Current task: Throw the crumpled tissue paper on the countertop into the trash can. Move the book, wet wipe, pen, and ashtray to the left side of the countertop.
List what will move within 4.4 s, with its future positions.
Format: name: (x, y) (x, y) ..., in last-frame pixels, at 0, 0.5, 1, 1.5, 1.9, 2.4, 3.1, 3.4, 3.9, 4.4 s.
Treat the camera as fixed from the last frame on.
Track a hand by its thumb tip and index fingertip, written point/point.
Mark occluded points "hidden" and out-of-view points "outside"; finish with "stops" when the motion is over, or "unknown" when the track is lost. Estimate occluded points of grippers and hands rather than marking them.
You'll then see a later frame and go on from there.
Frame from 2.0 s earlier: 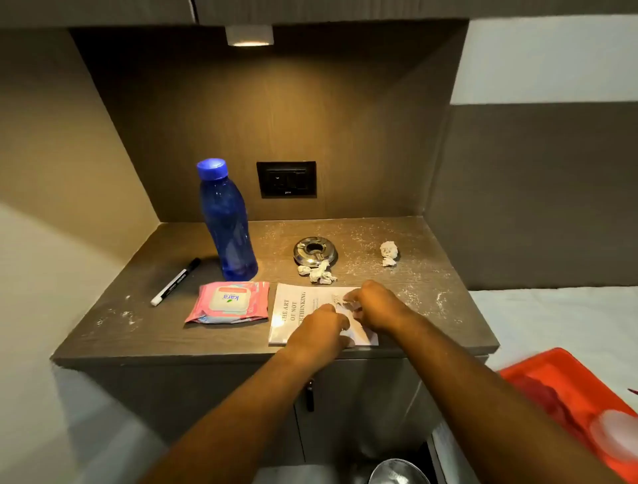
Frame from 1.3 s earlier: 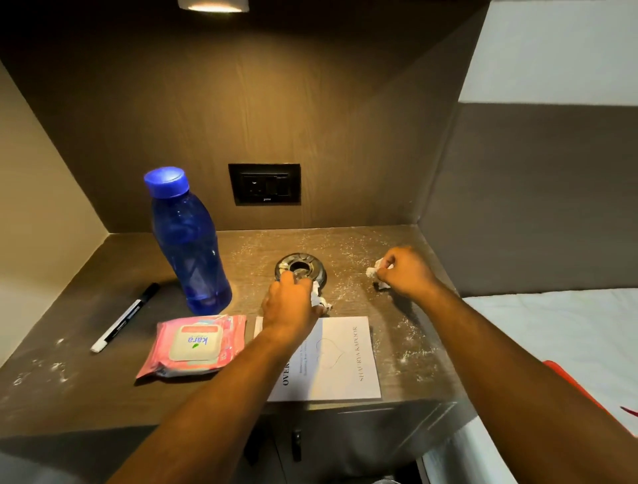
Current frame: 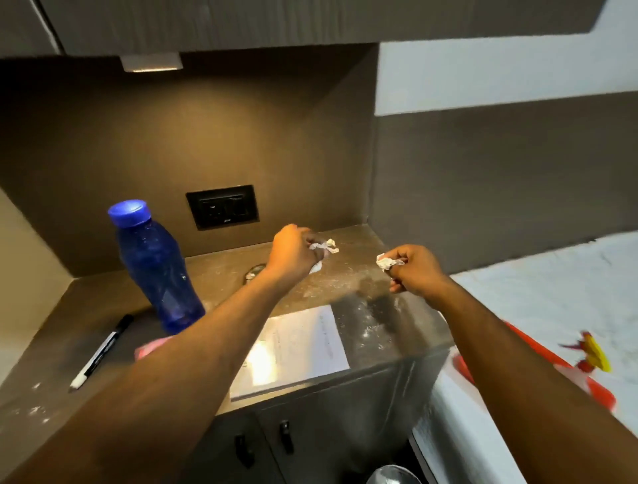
crumpled white tissue: (322, 250) (428, 400) outside outside hidden hidden hidden hidden hidden hidden
crumpled white tissue: (388, 262) (463, 440) outside outside hidden hidden hidden hidden hidden hidden
left hand: (325, 253)/(324, 247) (433, 404)/(437, 394) outside outside outside outside/(383, 453) (271, 360)/(270, 332) (286, 381)/(278, 342) (262, 385)/(271, 351) (275, 381)/(258, 380)
right hand: (385, 266)/(380, 264) (458, 442)/(453, 441) outside outside outside (426, 468)/(448, 441) (312, 367)/(330, 353) (307, 330)/(311, 312) (304, 342)/(320, 326) (325, 345)/(334, 352)

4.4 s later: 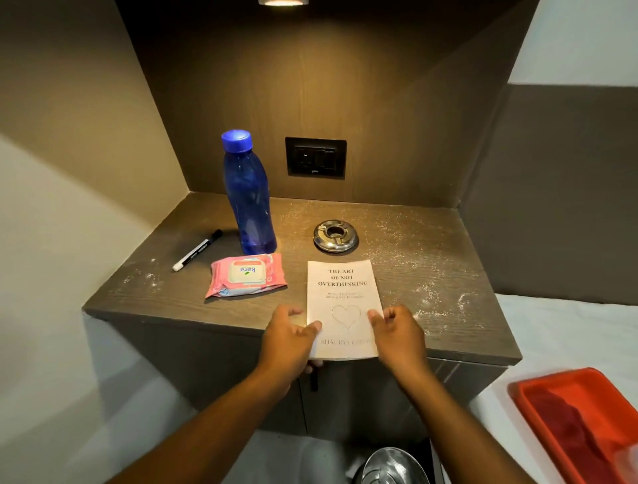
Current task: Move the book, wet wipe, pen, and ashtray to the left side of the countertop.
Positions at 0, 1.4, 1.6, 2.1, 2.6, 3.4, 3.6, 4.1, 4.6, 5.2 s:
white paperback book: (344, 308) (172, 214) (180, 211) (186, 207) (182, 203) stops
pink wet wipes pack: (246, 274) (246, 274) (246, 274) (246, 274) (246, 274) (247, 291) (234, 294) (180, 252) (182, 207) (180, 200)
left hand: (317, 322)/(303, 315) (147, 223)/(150, 217) (157, 226)/(156, 219) (161, 234)/(169, 230) (161, 229)/(167, 224) (233, 272)/(235, 276) (214, 272)/(221, 272) (157, 235)/(157, 233) (161, 215)/(167, 197) (185, 225)/(169, 211)
right hand: (371, 310)/(378, 319) (162, 227)/(178, 211) (182, 231)/(188, 229) (186, 232)/(193, 226) (182, 222)/(194, 217) (265, 275)/(270, 277) (244, 281)/(270, 269) (185, 246)/(194, 236) (183, 209)/(188, 207) (188, 214)/(196, 214)

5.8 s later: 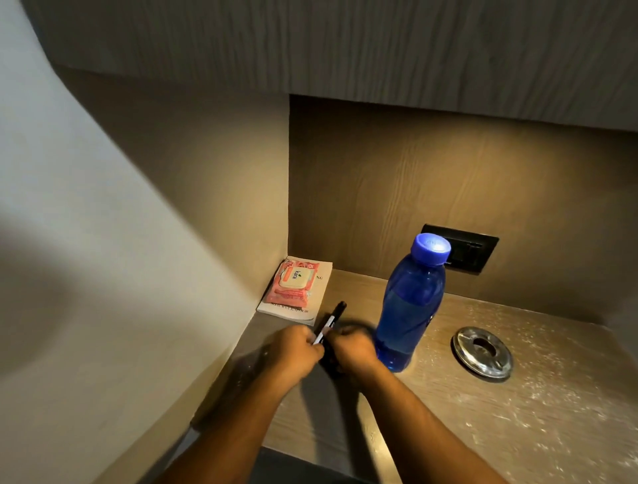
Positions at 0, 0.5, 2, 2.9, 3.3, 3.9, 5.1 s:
black and white marker pen: (329, 323) (320, 291) (317, 287) stops
round steel ashtray: (482, 352) (482, 352) (487, 352) (306, 339) (297, 278) stops
blue water bottle: (411, 303) (411, 303) (411, 303) (411, 303) (411, 303) (411, 303) (301, 279)
left hand: (323, 348)/(320, 348) (312, 315)/(313, 315) (463, 347)/(468, 347) (277, 345)/(281, 342) (278, 283)/(278, 281) (276, 304)/(283, 297) (312, 294)/(297, 282)
right hand: (326, 329)/(324, 340) (315, 294)/(319, 305) (507, 352)/(507, 360) (328, 342)/(327, 343) (310, 280)/(307, 282) (313, 290)/(310, 294) (281, 276)/(315, 237)

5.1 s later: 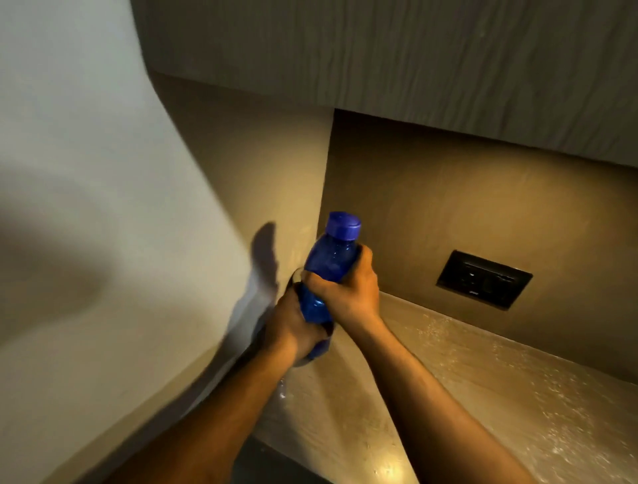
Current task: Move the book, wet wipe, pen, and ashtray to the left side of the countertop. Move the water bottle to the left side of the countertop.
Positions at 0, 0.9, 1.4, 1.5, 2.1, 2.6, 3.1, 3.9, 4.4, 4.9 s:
blue water bottle: (325, 284) (302, 293) stops
left hand: (332, 302)/(318, 289) (332, 356)/(319, 336) outside outside outside outside outside outside outside outside
right hand: (305, 279)/(342, 247) (359, 332)/(400, 313) outside outside outside outside outside outside outside outside

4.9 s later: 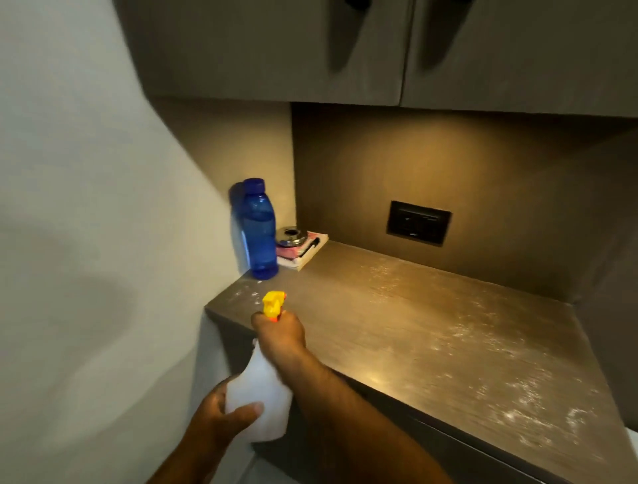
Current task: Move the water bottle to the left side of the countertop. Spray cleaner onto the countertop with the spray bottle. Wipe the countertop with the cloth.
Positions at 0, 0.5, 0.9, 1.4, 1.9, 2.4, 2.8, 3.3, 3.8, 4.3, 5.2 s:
spray bottle with yellow nozzle: (262, 379) (263, 371) (440, 426) outside outside outside outside outside outside hidden hidden
red cleaning cloth: outside outside outside outside outside outside outside outside (516, 372) (372, 330) (534, 374)
left hand: (265, 425)/(256, 390) (265, 396)/(254, 365) (445, 460)/(434, 418) outside outside outside outside outside (510, 322)/(512, 314) (349, 311)/(346, 289) (362, 318)/(362, 299)
right hand: (255, 316)/(259, 323) (254, 312)/(258, 320) (476, 362)/(471, 386) outside outside outside outside outside (504, 400)/(549, 378) (379, 329)/(397, 317) (539, 366)/(579, 375)

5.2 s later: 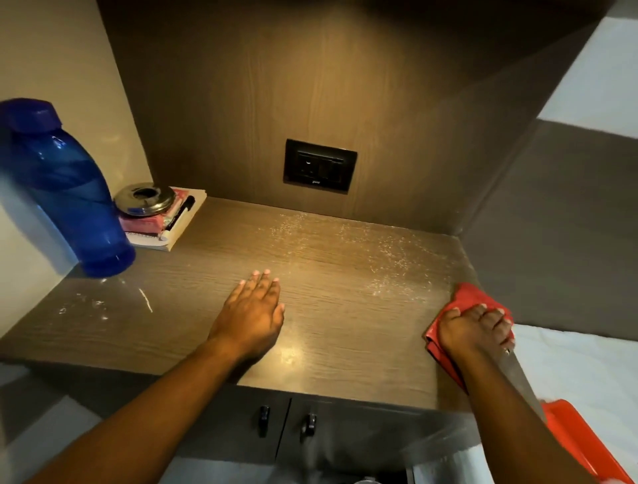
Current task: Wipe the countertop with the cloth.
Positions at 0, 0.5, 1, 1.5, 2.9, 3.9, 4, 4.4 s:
red cleaning cloth: (464, 324) (409, 330) (358, 261) (277, 269) (262, 224) (452, 266) (461, 284) (430, 267)
left hand: (283, 300)/(277, 273) (283, 301)/(279, 273) (272, 298)/(259, 274) (253, 293)/(232, 268) (280, 290)/(255, 259) (318, 290)/(304, 267) (331, 290)/(317, 267) (364, 284)/(347, 258)
right hand: (458, 309)/(485, 308) (395, 326)/(404, 299) (339, 255)/(362, 244) (277, 275)/(270, 251) (247, 235)/(243, 213) (435, 262)/(449, 248) (443, 276)/(458, 263) (410, 268)/(411, 244)

